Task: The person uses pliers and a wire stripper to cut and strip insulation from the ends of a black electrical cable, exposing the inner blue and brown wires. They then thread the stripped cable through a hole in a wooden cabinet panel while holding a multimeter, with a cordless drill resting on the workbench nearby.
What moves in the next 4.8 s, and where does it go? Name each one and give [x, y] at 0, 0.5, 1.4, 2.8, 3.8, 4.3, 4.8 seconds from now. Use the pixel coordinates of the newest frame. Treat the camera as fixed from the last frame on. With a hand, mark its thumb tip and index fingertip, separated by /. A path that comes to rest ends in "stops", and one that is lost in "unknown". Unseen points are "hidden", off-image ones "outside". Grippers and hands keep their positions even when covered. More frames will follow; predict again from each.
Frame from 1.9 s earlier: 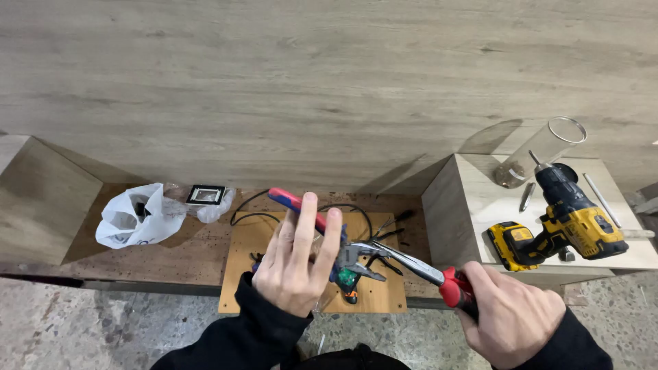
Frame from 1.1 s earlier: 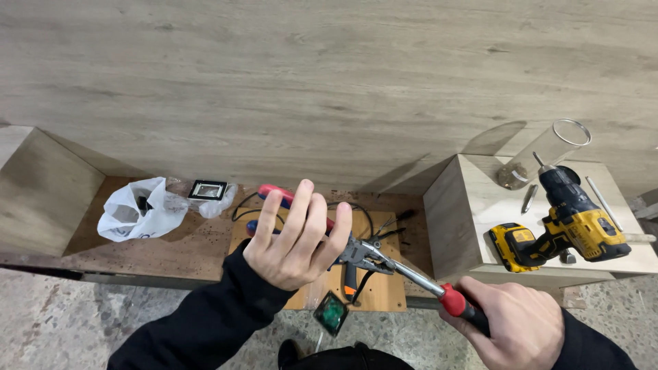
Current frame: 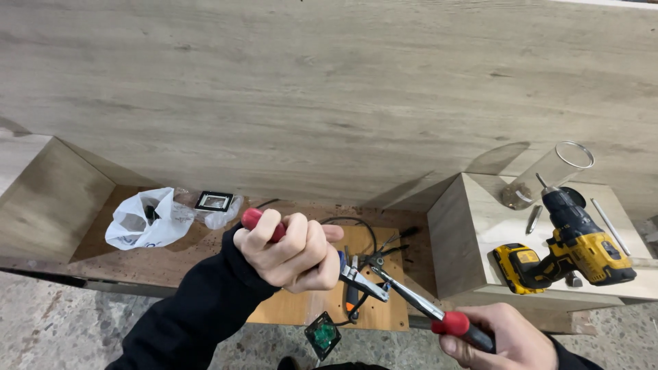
red and blue combination pliers: [329, 263] [325, 272] [320, 277] [321, 216] [320, 193] [352, 198] [353, 200]
red-handled needle-nose pliers: [446, 321] [443, 331] [441, 351] [509, 274] [492, 258] [443, 247] [449, 238]
black cable with green circuit board housing: [324, 335] [362, 285] [341, 324] [396, 260] [377, 298] [359, 259] [331, 293]
left hand: [334, 225]/[321, 246] [325, 235]/[314, 255] [316, 237]/[308, 260] [333, 226]/[327, 210] [318, 200]/[311, 175] [343, 207]/[348, 171] [341, 213]/[347, 174]
right hand: [444, 345]/[442, 341] [441, 356]/[439, 344] [457, 369]/[443, 352] [506, 295]/[510, 300] [485, 273]/[492, 287] [440, 263]/[450, 282] [446, 252]/[447, 270]

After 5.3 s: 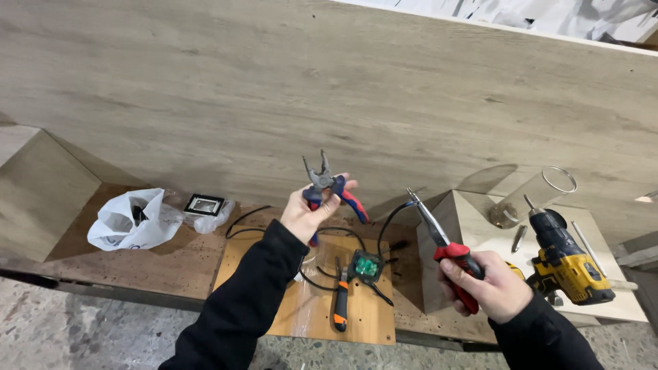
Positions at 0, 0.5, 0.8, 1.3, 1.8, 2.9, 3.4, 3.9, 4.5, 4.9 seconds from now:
red and blue combination pliers: [328, 189] [360, 208] [373, 219] [367, 226] [365, 232] [378, 241] [361, 250] [350, 243] [316, 240] [313, 243]
red-handled needle-nose pliers: [448, 250] [451, 259] [443, 266] [436, 270] [434, 270] [428, 278] [423, 278] [431, 269] [384, 289] [376, 287]
black cable with green circuit board housing: [367, 267] [348, 280] [332, 310] [346, 301] hidden hidden hidden [341, 307] [326, 301] [318, 299]
left hand: [336, 195]/[344, 180] [385, 212]/[379, 201] [395, 223]/[388, 215] [387, 227]/[384, 221] [386, 232]/[382, 222] [390, 235]/[384, 217] [373, 242]/[379, 235] [374, 252]/[379, 245] [341, 245]/[343, 240] [342, 247]/[346, 241]
right hand: [446, 265]/[446, 281] [447, 275]/[448, 283] [437, 282]/[444, 292] [430, 289]/[422, 276] [426, 291]/[427, 253] [418, 293]/[432, 281] [413, 296]/[421, 284] [425, 285]/[425, 247] [390, 283]/[394, 275] [346, 263]/[345, 259]

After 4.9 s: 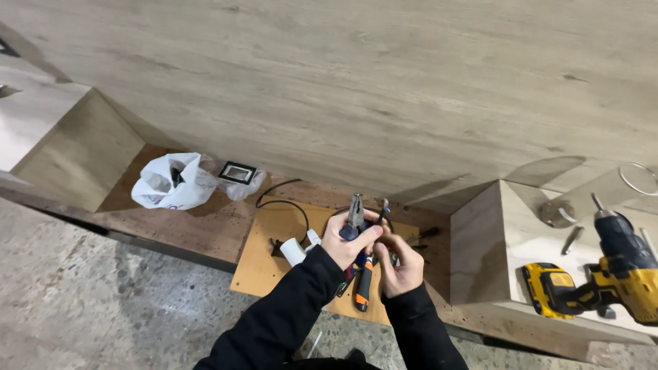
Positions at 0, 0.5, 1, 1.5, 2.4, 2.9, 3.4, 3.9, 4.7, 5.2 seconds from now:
red and blue combination pliers: [353, 226] [324, 271] [310, 261] stops
red-handled needle-nose pliers: [406, 271] [392, 267] [392, 267] [401, 272] [391, 262] stops
black cable with green circuit board housing: [347, 277] [347, 287] [346, 280] [342, 283] [286, 304] [295, 313] [304, 321] [353, 293] [315, 303] [309, 308]
orange and black utility knife: [364, 283] [364, 283] [364, 283] [364, 283] [380, 275] [368, 277] [344, 271] [356, 271] [343, 283] [341, 283]
left hand: [379, 228]/[382, 223] [323, 283]/[324, 264] [351, 260]/[354, 254] [353, 252]/[360, 256] [343, 299]/[344, 298] [343, 296]/[346, 293] [347, 295]/[345, 292] stops
right hand: [379, 245]/[378, 240] [400, 247]/[400, 245] [390, 276]/[389, 275] [383, 292]/[390, 290] [377, 296]/[386, 294] [366, 305]/[374, 300] [356, 293]/[364, 290] [387, 293]/[391, 284] [371, 295]/[369, 288] [370, 294]/[369, 287]

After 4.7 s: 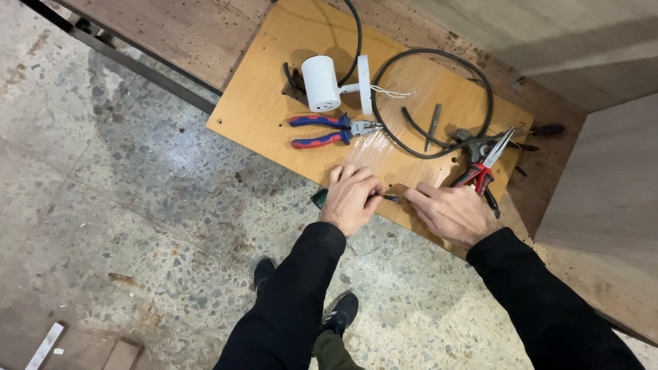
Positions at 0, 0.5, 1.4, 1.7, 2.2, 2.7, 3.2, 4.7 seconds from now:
black cable with green circuit board housing: [322, 198] [311, 204] [316, 198] [314, 205] [320, 205] [314, 199] [320, 205] [426, 305]
left hand: [380, 199]/[380, 195] [381, 199]/[381, 193] [381, 199]/[381, 194] [380, 198]/[380, 194] [380, 198]/[380, 194] [381, 198]/[380, 194] [381, 198]/[380, 194] [405, 303]/[415, 290]
right hand: [413, 210]/[414, 198] [412, 208]/[414, 197] [411, 212]/[411, 198] [411, 211]/[410, 197] [412, 213]/[413, 198] [413, 218]/[415, 202] [414, 219]/[417, 203] [450, 314]/[479, 310]

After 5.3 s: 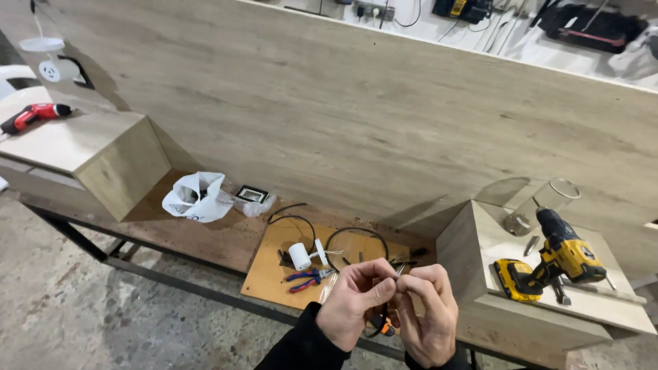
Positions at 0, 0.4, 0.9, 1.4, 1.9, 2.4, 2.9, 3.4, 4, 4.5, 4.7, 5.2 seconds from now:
black cable with green circuit board housing: [385, 311] [385, 330] [381, 360] [375, 359] outside [394, 360] [409, 327] [409, 318] [410, 313] [412, 306] [414, 306] [425, 316]
orange and black utility knife: [385, 324] [380, 347] [380, 353] [374, 357] [393, 358] hidden hidden hidden hidden hidden hidden [380, 324]
left hand: [391, 278]/[393, 285] [392, 288]/[396, 303] [396, 299]/[397, 303] [396, 314]/[397, 323] [402, 321]/[402, 327] [412, 337]/[416, 328] [406, 339]/[404, 320] [407, 332]/[403, 320] [410, 325]/[405, 311] [412, 318]/[406, 304] [413, 316]/[405, 304] [426, 328]/[426, 314]
right hand: [398, 288]/[400, 282] [390, 320]/[403, 326] [387, 352]/[412, 337] [387, 343]/[402, 363] outside [409, 347]/[413, 351] [416, 330]/[413, 331] [420, 315]/[430, 300] [421, 308]/[434, 305] [426, 307]/[439, 306] [427, 315]/[438, 313] [430, 322]/[441, 321]

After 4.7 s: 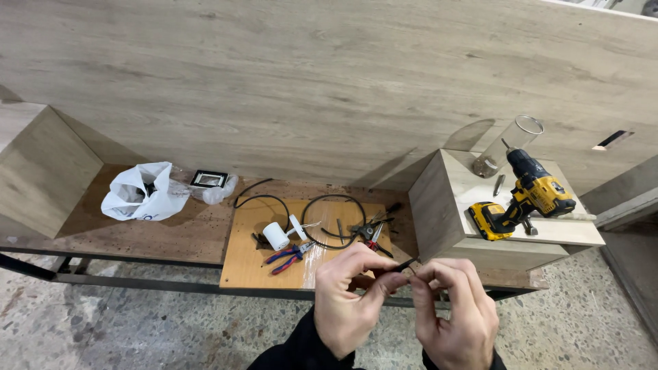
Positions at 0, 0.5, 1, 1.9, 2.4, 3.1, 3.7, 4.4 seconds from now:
black cable with green circuit board housing: [403, 266] [415, 274] [393, 299] [391, 268] [389, 279] [383, 276] [386, 259] [386, 249]
left hand: [404, 276]/[394, 265] [418, 285]/[415, 271] [411, 249]/[410, 251] [402, 246]/[401, 250] [396, 242]/[398, 248] [395, 245]/[394, 251] [390, 232]/[393, 240] [389, 231]/[392, 232]
right hand: [417, 272]/[427, 269] [420, 278]/[431, 275] [418, 293]/[424, 290] [391, 267]/[390, 269] [384, 284]/[389, 291] [396, 251]/[392, 261] [388, 256]/[387, 268] [385, 252]/[387, 251]

